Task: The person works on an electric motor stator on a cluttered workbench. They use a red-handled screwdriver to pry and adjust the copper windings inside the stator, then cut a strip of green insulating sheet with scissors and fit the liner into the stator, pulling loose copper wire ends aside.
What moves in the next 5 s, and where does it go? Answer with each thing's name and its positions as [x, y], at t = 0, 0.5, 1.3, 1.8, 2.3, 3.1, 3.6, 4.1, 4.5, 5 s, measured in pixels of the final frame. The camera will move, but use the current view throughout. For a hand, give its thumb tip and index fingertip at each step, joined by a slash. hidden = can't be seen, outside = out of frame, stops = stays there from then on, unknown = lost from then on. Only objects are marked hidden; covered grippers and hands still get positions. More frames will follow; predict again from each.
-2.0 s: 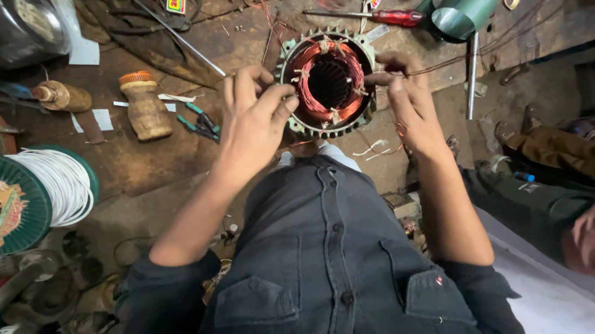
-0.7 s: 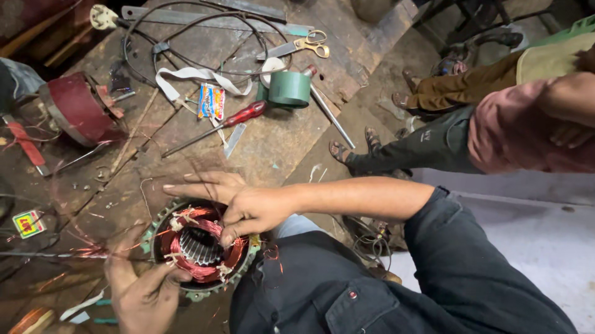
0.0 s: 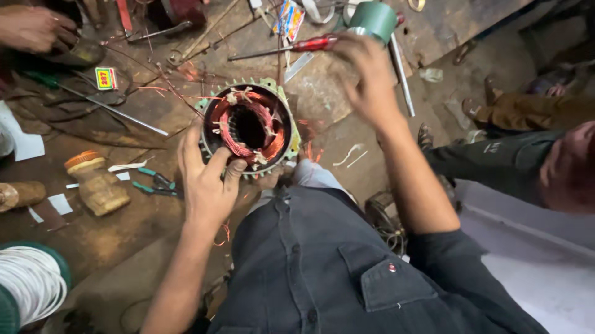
green insulating sheet strip: [373, 21] [387, 14] [333, 117] [348, 114] [271, 111] [410, 78] [374, 53] [325, 49] [331, 40] [323, 24]
brass-handled scissors: [415, 4] [415, 4] [415, 4] [415, 4] [415, 4] [415, 4] [415, 4] [415, 4] outside [413, 51]
left hand: [245, 160]/[231, 148] [240, 179]/[235, 174] [351, 213]/[354, 203] [290, 193]/[296, 182] [222, 145]/[193, 129] [386, 113]/[365, 100] [344, 55]/[331, 33] [342, 23]/[345, 57] outside/[368, 8] outside/[369, 1]
right hand: [324, 65]/[328, 39] [407, 25]/outside [448, 180]/[464, 123] [365, 137]/[363, 130] [303, 122]/[303, 103] [443, 80]/[417, 63] [416, 44]/[434, 5] [380, 55]/[376, 47] outside [410, 67]/[407, 69]

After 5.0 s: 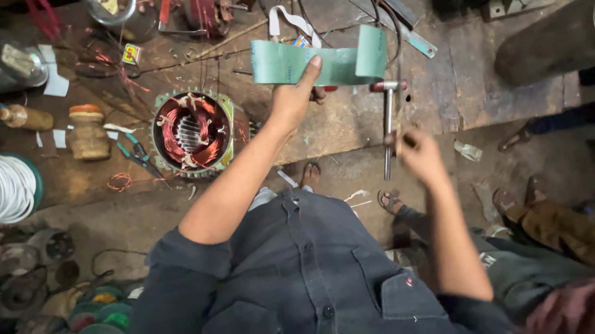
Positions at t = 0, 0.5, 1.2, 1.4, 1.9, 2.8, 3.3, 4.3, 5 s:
green insulating sheet strip: [311, 65] [323, 63] [326, 71] [329, 96] [315, 129] [315, 156] [314, 149] [310, 170] [314, 123]
brass-handled scissors: [399, 116] [349, 108] [374, 76] [381, 88] [369, 138] [371, 149] [364, 148] [361, 149] [348, 126]
curled green sheet offcut: hidden [395, 56] [375, 98] [369, 111] [354, 142] stops
left hand: [328, 34]/[332, 57] [350, 32]/[352, 42] [376, 64]/[374, 67] [345, 67]/[353, 71] [329, 123]/[332, 119] [338, 159]/[344, 149] [333, 153]/[338, 147] [334, 169]/[345, 163] [320, 80]/[325, 78]
right hand: [377, 129]/[379, 130] [345, 125]/[331, 139] [359, 85]/[345, 97] [340, 113]/[346, 112] [366, 193]/[375, 166] [366, 196]/[391, 174] [361, 203]/[387, 170] [356, 188]/[383, 172] [320, 167]/[323, 162]

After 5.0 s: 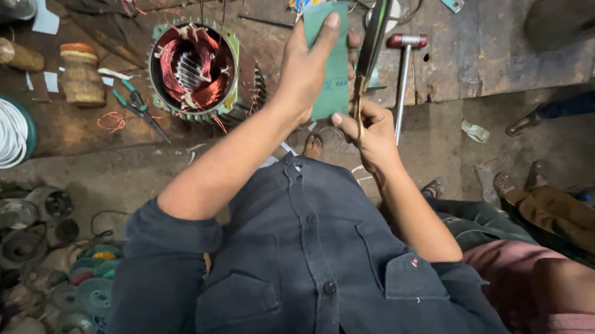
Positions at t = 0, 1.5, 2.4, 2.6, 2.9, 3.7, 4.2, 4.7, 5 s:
green insulating sheet strip: [329, 63] [336, 21] [355, 64] [347, 70] [340, 79] [338, 96] [325, 97] [311, 103] [299, 114]
brass-handled scissors: [362, 79] [350, 98] [368, 75] [368, 84] [373, 94] [382, 84] [359, 95] [351, 104] [359, 116]
left hand: [342, 4]/[347, 8] outside [353, 57]/[354, 48] [347, 62]/[349, 50] [342, 68]/[346, 56] [334, 72]/[325, 44] [329, 61]/[325, 63] [328, 71]/[325, 63] [321, 84]/[310, 80]
right hand: [331, 115]/[334, 111] [332, 144]/[345, 150] [357, 111]/[347, 118] [357, 120]/[354, 131] [365, 132]/[377, 143] [348, 127]/[353, 127] [333, 136]/[341, 131] [339, 132]/[362, 136] [349, 134]/[375, 137]

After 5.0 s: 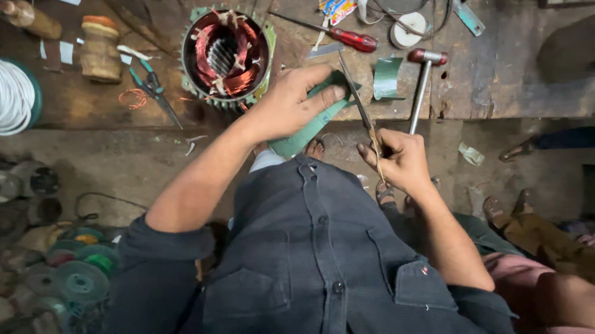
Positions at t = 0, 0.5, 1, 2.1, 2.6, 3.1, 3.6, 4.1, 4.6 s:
motor stator with copper windings: [226, 55] [226, 55] [226, 55] [226, 55] [226, 55] [226, 55] [226, 55] [224, 52] outside
green insulating sheet strip: [314, 119] [326, 194] [186, 108] [195, 79] [197, 85] [200, 92] [170, 73] [194, 82] [172, 99]
brass-handled scissors: [369, 128] [359, 82] [310, 60] stops
left hand: [341, 93]/[329, 87] [325, 175]/[338, 180] [205, 109]/[161, 84] [179, 61]/[189, 53] [186, 71]/[199, 64] [188, 79]/[192, 68] [187, 69]/[173, 52] [211, 80]/[203, 62] [87, 72]/[130, 10]
right hand: [358, 145]/[382, 151] [372, 90]/[372, 76] [242, 93]/[232, 75] [242, 84]/[235, 75] [256, 93]/[241, 81] [268, 88]/[248, 74] [272, 76]/[275, 65] [248, 84]/[264, 74] [203, 121]/[208, 98]

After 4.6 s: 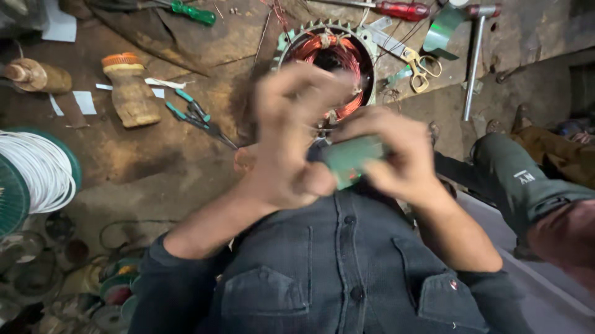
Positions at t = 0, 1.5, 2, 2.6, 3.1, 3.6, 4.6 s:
motor stator with copper windings: [327, 71] [320, 86] [321, 85] [338, 84] [326, 79] [324, 75] [333, 76]
green insulating sheet strip: [351, 160] hidden [318, 54] hidden hidden hidden hidden
left hand: [311, 172]/[325, 88] [302, 55]/[310, 37] [287, 75]/[292, 56] [324, 57]/[313, 43] [304, 47]/[291, 43] [300, 18]/[283, 15] [303, 49]/[301, 45]
right hand: [351, 163]/[344, 136] [367, 42]/[349, 36] [371, 52]/[351, 41] [358, 49]/[348, 37] [342, 42]/[330, 33] [328, 34]/[335, 18] [370, 47]/[366, 35]

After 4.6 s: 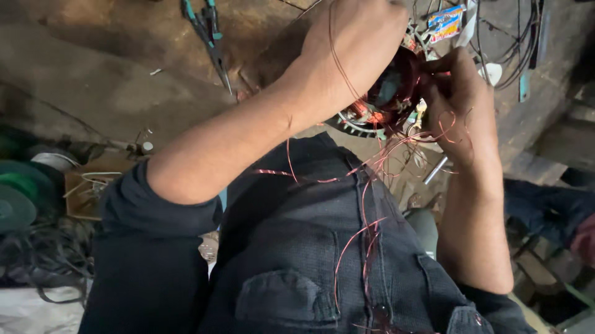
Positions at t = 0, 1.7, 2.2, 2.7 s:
left hand: [374, 38]/[374, 33] [338, 120]/[373, 95] [311, 131]/[337, 133] [225, 190]/[253, 174]
right hand: [424, 79]/[428, 66] [374, 150]/[390, 113] unknown

